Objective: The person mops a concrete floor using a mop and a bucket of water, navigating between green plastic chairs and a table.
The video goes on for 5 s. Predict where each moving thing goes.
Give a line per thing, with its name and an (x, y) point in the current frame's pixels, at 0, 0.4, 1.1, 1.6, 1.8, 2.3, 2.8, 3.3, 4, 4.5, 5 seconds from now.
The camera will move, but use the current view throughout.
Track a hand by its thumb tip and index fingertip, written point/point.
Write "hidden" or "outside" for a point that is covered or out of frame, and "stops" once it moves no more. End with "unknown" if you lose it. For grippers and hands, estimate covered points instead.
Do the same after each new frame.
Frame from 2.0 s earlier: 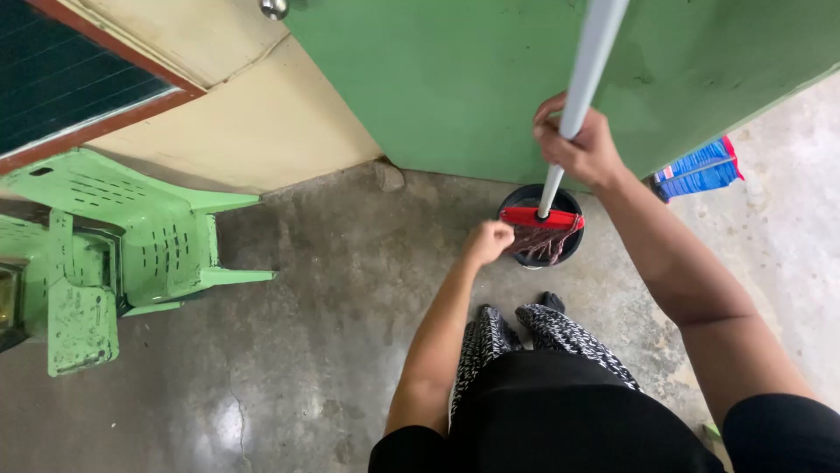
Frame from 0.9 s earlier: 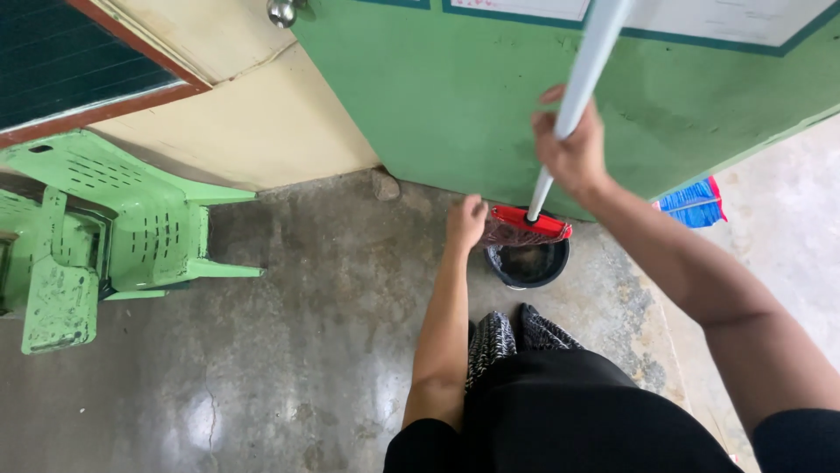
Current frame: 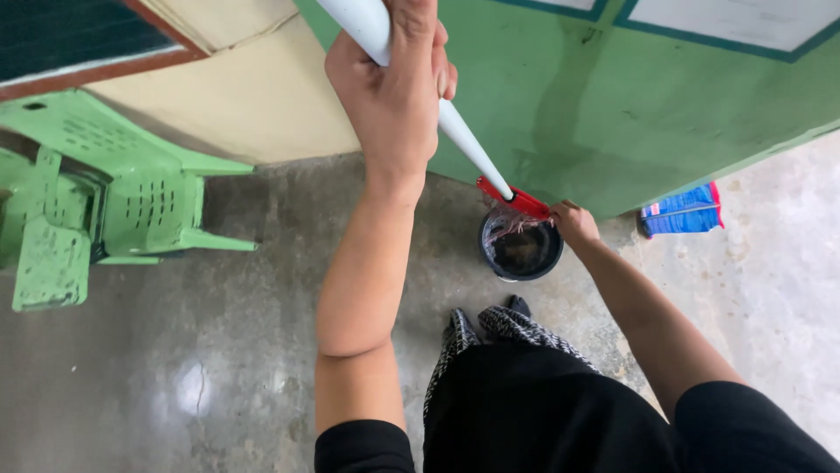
string mop with white handle and red head: (454, 129) (410, 147) (448, 215) (435, 211) (431, 213) (433, 211) (469, 232) (442, 252) (444, 246) (430, 223) (459, 191)
left hand: outside/(428, 46) (421, 101)/(421, 118) (414, 198)/(411, 208) (399, 222)/(399, 225) (388, 229)/(383, 236) (400, 226)/(398, 227) (427, 224)/(423, 224) (361, 209)/(359, 228) (374, 219)/(369, 235) (341, 236)/(349, 252) (396, 190)/(400, 201)
right hand: (548, 212)/(547, 210) (484, 212)/(489, 179) (454, 223)/(452, 212) (406, 231)/(409, 224) (415, 234)/(407, 229) (411, 230)/(412, 225) (456, 239)/(454, 233) (429, 254)/(431, 249) (435, 250)/(433, 242) (415, 243)/(410, 233) (445, 210)/(439, 202)

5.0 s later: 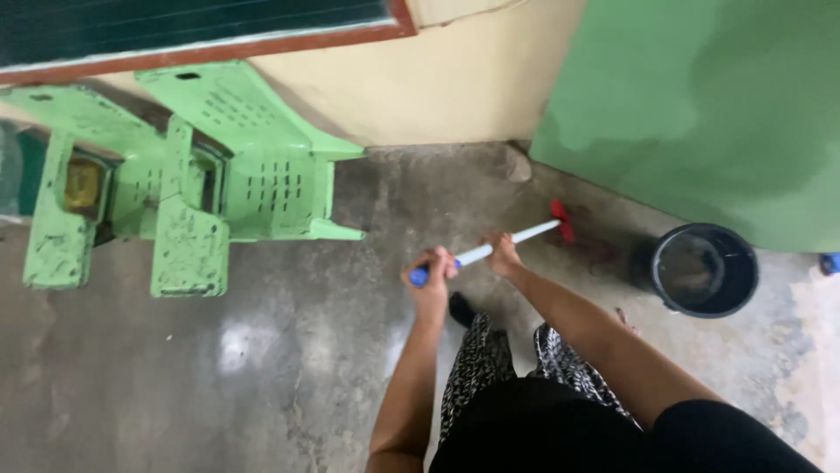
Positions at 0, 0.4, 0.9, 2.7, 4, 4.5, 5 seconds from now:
string mop with white handle and red head: (505, 242) (482, 219) (429, 214) (421, 166) (383, 182) (433, 187) (387, 201)
left hand: (442, 251)/(445, 264) (412, 226)/(416, 234) (370, 217)/(371, 223) (356, 188)/(368, 202) (309, 186)/(317, 192) (365, 179)/(357, 179) (321, 194)/(326, 199)
right hand: (483, 250)/(476, 241) (469, 231)/(468, 221) (421, 215)/(422, 217) (405, 179)/(403, 175) (382, 179)/(383, 180) (429, 199)/(425, 187) (388, 212)/(389, 203)

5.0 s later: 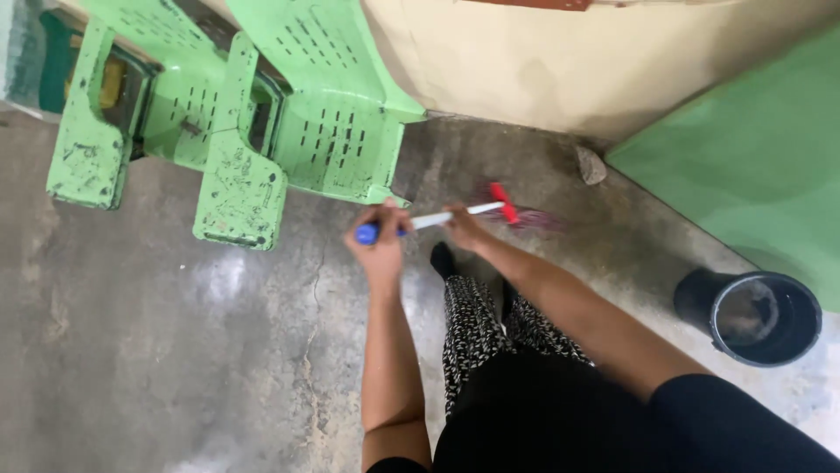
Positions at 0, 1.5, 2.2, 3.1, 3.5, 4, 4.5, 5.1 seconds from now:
string mop with white handle and red head: (453, 215) (515, 264) (586, 295) (593, 310) (499, 299) (584, 349) (532, 375) (620, 457)
left hand: (397, 204)/(401, 211) (458, 255)/(461, 265) (541, 286)/(542, 296) (545, 315)/(548, 320) (471, 315)/(474, 320) (545, 342)/(547, 343) (514, 386)/(513, 388) outside
right hand: (442, 218)/(446, 207) (500, 265)/(511, 246) (558, 285)/(568, 274) (563, 300)/(567, 288) (478, 292)/(475, 279) (557, 332)/(559, 320) (503, 350)/(506, 345) (578, 410)/(581, 404)

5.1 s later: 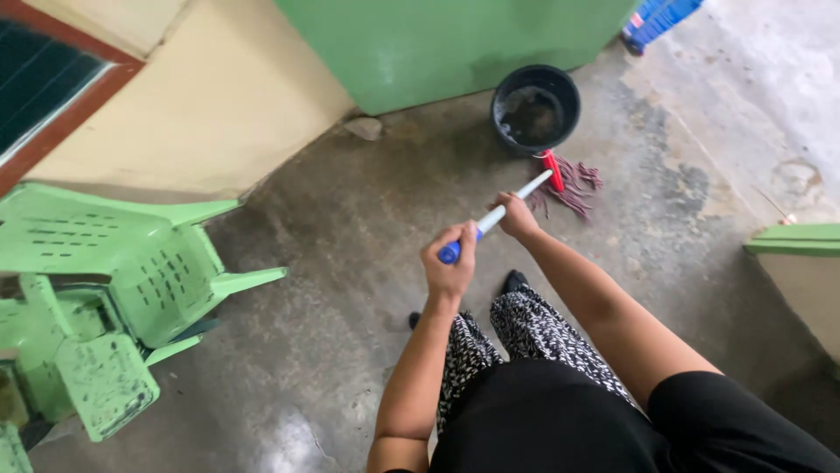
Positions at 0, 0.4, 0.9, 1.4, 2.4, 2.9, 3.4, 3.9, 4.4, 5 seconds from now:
string mop with white handle and red head: (507, 205) (592, 312) (570, 265) (632, 302) (574, 230) (554, 209) (635, 299) (679, 373) (572, 275) (510, 287)
left hand: (468, 227)/(471, 228) (566, 282)/(567, 287) (553, 258)/(552, 261) (605, 286)/(606, 286) (526, 248)/(530, 245) (521, 226)/(522, 226) (607, 287)/(607, 287) (652, 347)/(651, 345) (507, 288)/(513, 287) (463, 317)/(464, 318)
right hand: (494, 215)/(491, 209) (555, 300)/(562, 299) (545, 248)/(548, 248) (598, 282)/(617, 273) (546, 222)/(550, 212) (527, 206)/(534, 200) (598, 270)/(604, 278) (644, 334)/(643, 339) (538, 266)/(539, 265) (499, 287)/(492, 280)

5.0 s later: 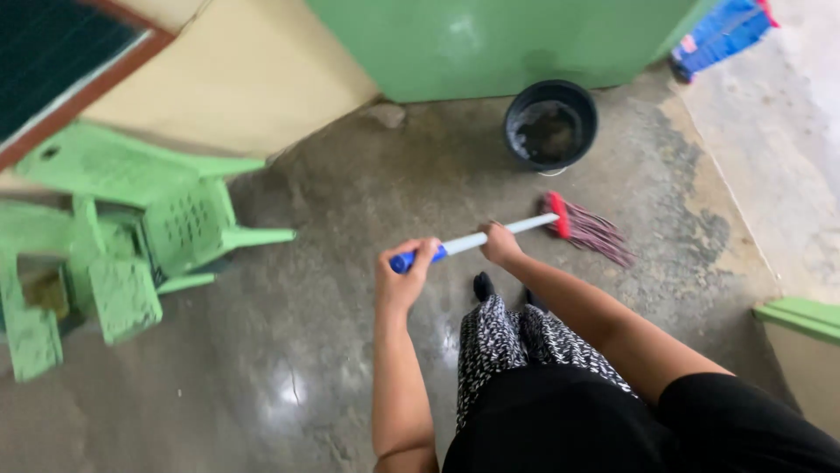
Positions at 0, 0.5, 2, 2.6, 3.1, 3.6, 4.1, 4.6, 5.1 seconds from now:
string mop with white handle and red head: (493, 234) (580, 223) (411, 151) (416, 140) (438, 84) (407, 68) (427, 69) (406, 19) (457, 91)
black plastic bucket: (550, 126) (550, 126) (550, 126) (550, 126) (649, 146) (662, 116) (580, 129) (547, 76) (547, 76)
left hand: (435, 242)/(438, 245) (523, 220)/(528, 220) (356, 127)/(359, 143) (418, 125)/(420, 134) (454, 58)/(457, 82) (412, 48)/(408, 53) (435, 33)/(436, 51) outside (360, 24)/(365, 45)
right hand: (486, 241)/(481, 234) (557, 229)/(564, 216) (419, 158)/(416, 151) (613, 214)/(578, 224) (696, 159)/(697, 169) (678, 96)/(669, 103) (591, 130)/(586, 132) (484, 116)/(484, 76) (494, 109)/(496, 95)

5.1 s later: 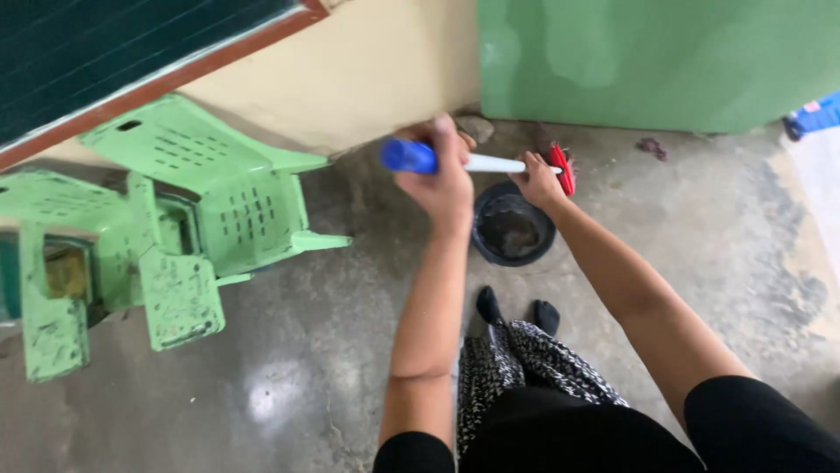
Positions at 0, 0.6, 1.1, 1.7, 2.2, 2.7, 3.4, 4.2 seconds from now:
string mop with white handle and red head: (499, 164) (583, 225) (576, 214) (427, 210) (387, 196) (453, 161) (367, 185) (393, 96)
left hand: (443, 122)/(442, 138) (549, 224)/(551, 232) (522, 201)/(524, 211) (364, 216)/(364, 218) (331, 210)/(335, 218) (404, 200)/(406, 204) (303, 209)/(306, 209) (343, 114)/(347, 121)
right hand: (519, 170)/(522, 158) (570, 235)/(572, 222) (557, 223)/(558, 213) (415, 220)/(411, 210) (402, 210)/(393, 203) (444, 179)/(440, 167) (371, 202)/(372, 189) (390, 110)/(389, 107)

